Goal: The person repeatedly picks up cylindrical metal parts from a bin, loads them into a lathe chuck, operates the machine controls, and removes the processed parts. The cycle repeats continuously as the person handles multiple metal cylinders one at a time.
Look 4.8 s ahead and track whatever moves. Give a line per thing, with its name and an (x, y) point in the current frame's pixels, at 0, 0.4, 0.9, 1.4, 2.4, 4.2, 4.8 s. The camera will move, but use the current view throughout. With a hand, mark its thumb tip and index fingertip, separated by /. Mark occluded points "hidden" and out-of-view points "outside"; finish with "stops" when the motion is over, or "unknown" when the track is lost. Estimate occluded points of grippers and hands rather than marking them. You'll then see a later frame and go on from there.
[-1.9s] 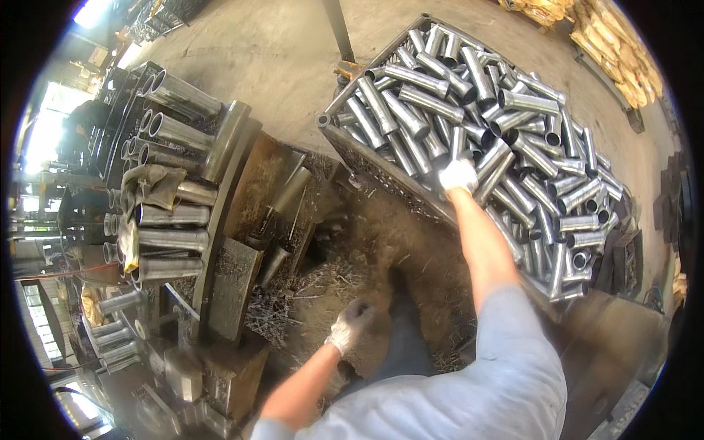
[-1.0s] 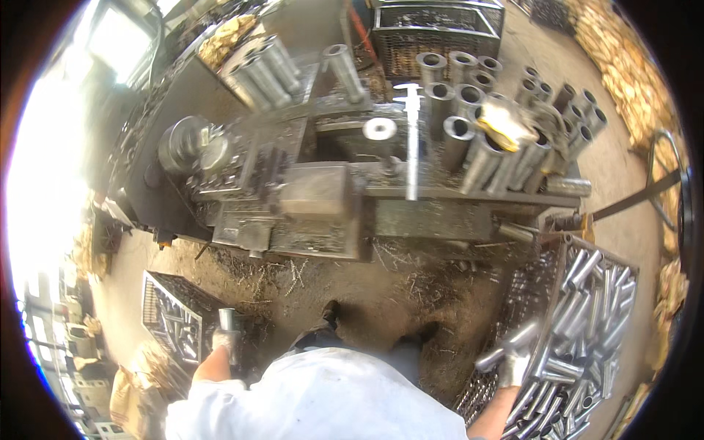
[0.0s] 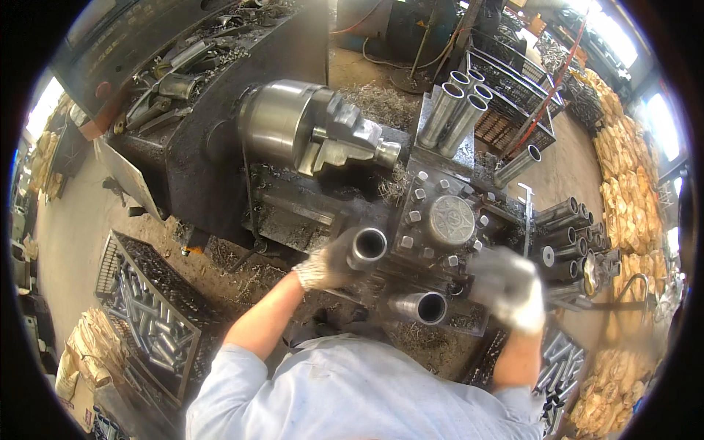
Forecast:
steel tube: (418, 306) (418, 306) (418, 306) (418, 306) (418, 306) (301, 264) (391, 151)
steel tube: (385, 152) (385, 152) (388, 139) (401, 154) (336, 298) (421, 308) (421, 308)
split metal sleeve half: hidden hidden hidden hidden (348, 269) (328, 275) hidden
left hand: (367, 273)/(369, 233) (307, 150)/(309, 90) (319, 127)/(335, 84) (313, 115)/(309, 77) (301, 255)/(315, 255) (272, 257)/(303, 230) (200, 261)/(210, 259)
right hand: (471, 296)/(465, 271) (405, 168)/(400, 159) (387, 160)/(396, 147) (417, 175)/(425, 163) (329, 333)/(337, 310) (299, 312)/(323, 265) (398, 177)/(410, 165)

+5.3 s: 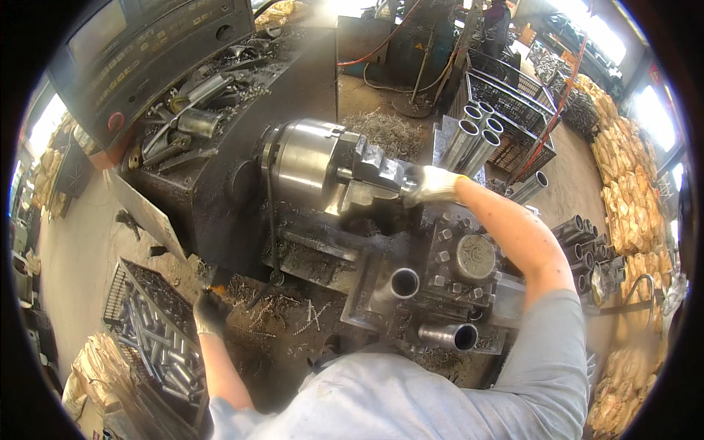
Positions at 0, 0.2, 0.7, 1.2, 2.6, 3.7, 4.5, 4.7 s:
steel tube: (448, 335) (448, 335) (448, 335) (448, 337) outside hidden hidden hidden
left hand: (199, 287)/(208, 295) (203, 285)/(211, 289) (161, 107)/(153, 79) (310, 370)/(306, 363) outside unknown
right hand: (404, 202)/(399, 178) (449, 194)/(452, 173) (511, 341)/(519, 320) (447, 347)/(458, 316) outside unknown

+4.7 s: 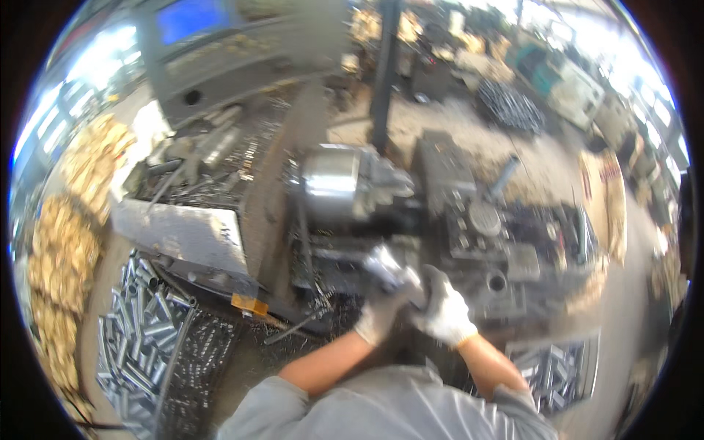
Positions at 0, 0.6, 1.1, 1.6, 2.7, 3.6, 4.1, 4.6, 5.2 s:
steel tube: (491, 286) (491, 286) (485, 291) (365, 298) (420, 188) (420, 190) (420, 190) (420, 190) hidden
steel tube: (396, 277) (492, 378) hidden hidden hidden hidden hidden hidden hidden
split metal sleeve half: (391, 286) (361, 304) (390, 314) (350, 303) hidden hidden hidden hidden hidden
split metal sleeve half: (405, 276) (413, 288) (413, 288) (416, 285) hidden hidden hidden hidden hidden
left hand: (411, 288)/(400, 268) (353, 284)/(368, 285) (379, 286)/(400, 295) (349, 269)/(369, 278) (247, 334)/(256, 331) (256, 289)/(239, 275) (298, 94)/(277, 58) (343, 417)/(341, 419) outside
right hand: (411, 315)/(433, 270) (496, 397)/(492, 394) (474, 312)/(484, 288) (413, 301)/(420, 289) (431, 211)/(424, 195) (475, 145)/(473, 129) (458, 289)/(448, 267) (399, 333)/(386, 328) (281, 396)/(276, 389)

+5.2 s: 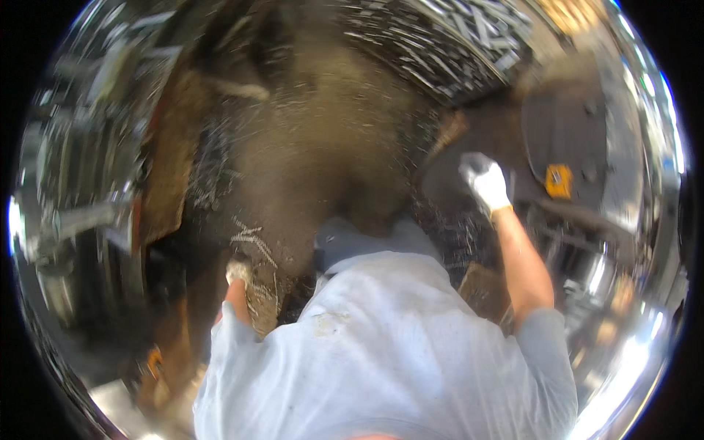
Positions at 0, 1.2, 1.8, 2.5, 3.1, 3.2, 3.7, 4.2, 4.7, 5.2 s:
steel tube: hidden (53, 206) (53, 206) (53, 206) (53, 206) (53, 206) (52, 209) hidden (70, 273) (84, 245)
split metal sleeve half: hidden hidden hidden hidden hidden hidden hidden hidden (107, 261) (109, 241)
split metal sleeve half: hidden hidden hidden hidden hidden hidden hidden hidden (102, 239) (110, 218)
left hand: (247, 264)/(243, 261) (189, 367)/(195, 362) (278, 281)/(281, 278) (221, 274)/(223, 271) (223, 297)/(227, 294) (204, 293)/(208, 293) (56, 275)/(43, 284) (52, 273)/(40, 281) (47, 254)/(62, 241) (89, 252)/(101, 226)
right hand: (462, 167)/(464, 160) (48, 139)/(49, 118) (45, 136)/(48, 121) (70, 175)/(70, 165) (36, 200)/(31, 191) (52, 199)/(48, 187) (67, 187)/(72, 183) unknown

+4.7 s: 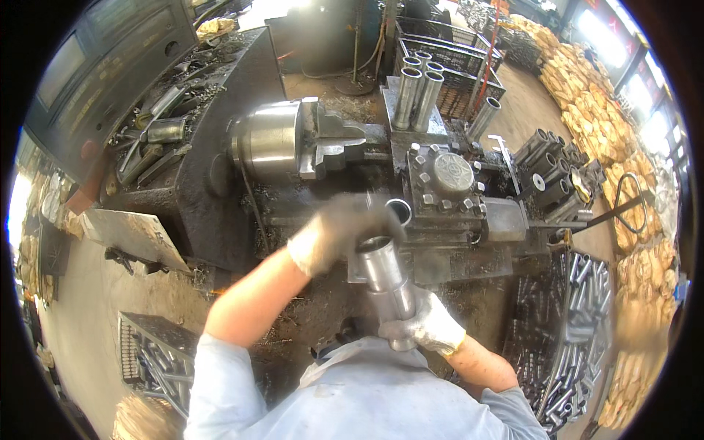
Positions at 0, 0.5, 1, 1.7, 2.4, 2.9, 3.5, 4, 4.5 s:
steel tube: (395, 216) (395, 216) (395, 216) (377, 189) (332, 236) (392, 125) (380, 146) (372, 142) (372, 142)
steel tube: (388, 288) (397, 279) (366, 280) (450, 255) stops
split metal sleeve half: (381, 305) (379, 277) (339, 288) (334, 267) (327, 242) (401, 130) hidden hidden hidden
split metal sleeve half: (403, 299) (402, 279) (373, 259) (373, 259) (348, 237) (398, 124) hidden hidden hidden
left hand: (382, 208)/(390, 229) (381, 274)/(375, 243) (321, 256)/(347, 258) (401, 211)/(383, 169) (286, 214)/(325, 204) (280, 266)/(283, 261) (199, 310)/(213, 313) (183, 283)/(171, 284) (124, 122)/(104, 103)
right hand: (380, 328)/(380, 296) (384, 317)/(387, 289) (369, 316)/(366, 294) (458, 284)/(465, 267) (338, 263)/(349, 249) (417, 127)/(408, 113) (398, 165)/(405, 151) (489, 155)/(490, 141) (494, 268)/(496, 243)

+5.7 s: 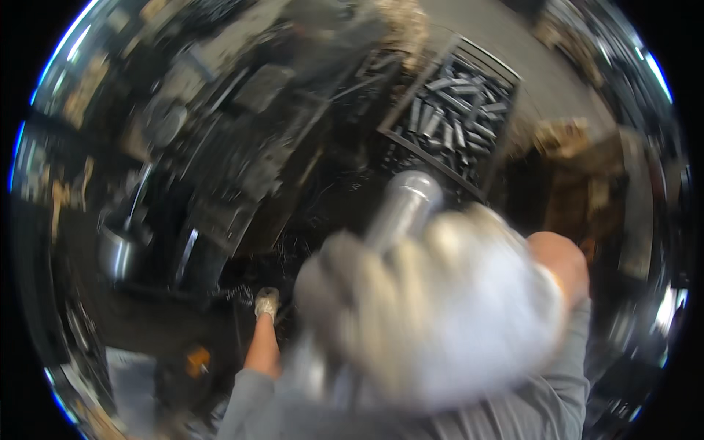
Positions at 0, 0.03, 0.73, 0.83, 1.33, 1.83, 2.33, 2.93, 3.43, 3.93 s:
steel tube: (385, 247) (352, 268) (233, 171) (233, 171) (233, 171) (233, 171) (233, 171) (233, 171) (233, 171) (229, 223)
steel tube: hidden hidden (142, 185) (142, 185) (142, 185) (144, 184) (129, 156) (210, 241) (436, 94) hidden
split metal sleeve half: hidden hidden hidden hidden hidden hidden hidden (238, 252) (220, 276) (243, 265)
left hand: (279, 289)/(280, 292) (276, 294)/(278, 296) (234, 394)/(239, 392) (238, 387)/(244, 381) (164, 230)/(141, 216) (120, 249)/(101, 245) (120, 240)/(102, 241) (222, 244)/(234, 237) (199, 270)/(209, 257) (209, 257)/(232, 238)
right hand: (386, 317)/(362, 280) (367, 304)/(341, 267) (229, 129)/(217, 132) (179, 123)/(166, 128) (154, 104)/(160, 106) (169, 184)/(176, 181) (159, 122)/(152, 116) (237, 237)/(237, 234) (436, 105)/(439, 113) (242, 229)/(220, 219)

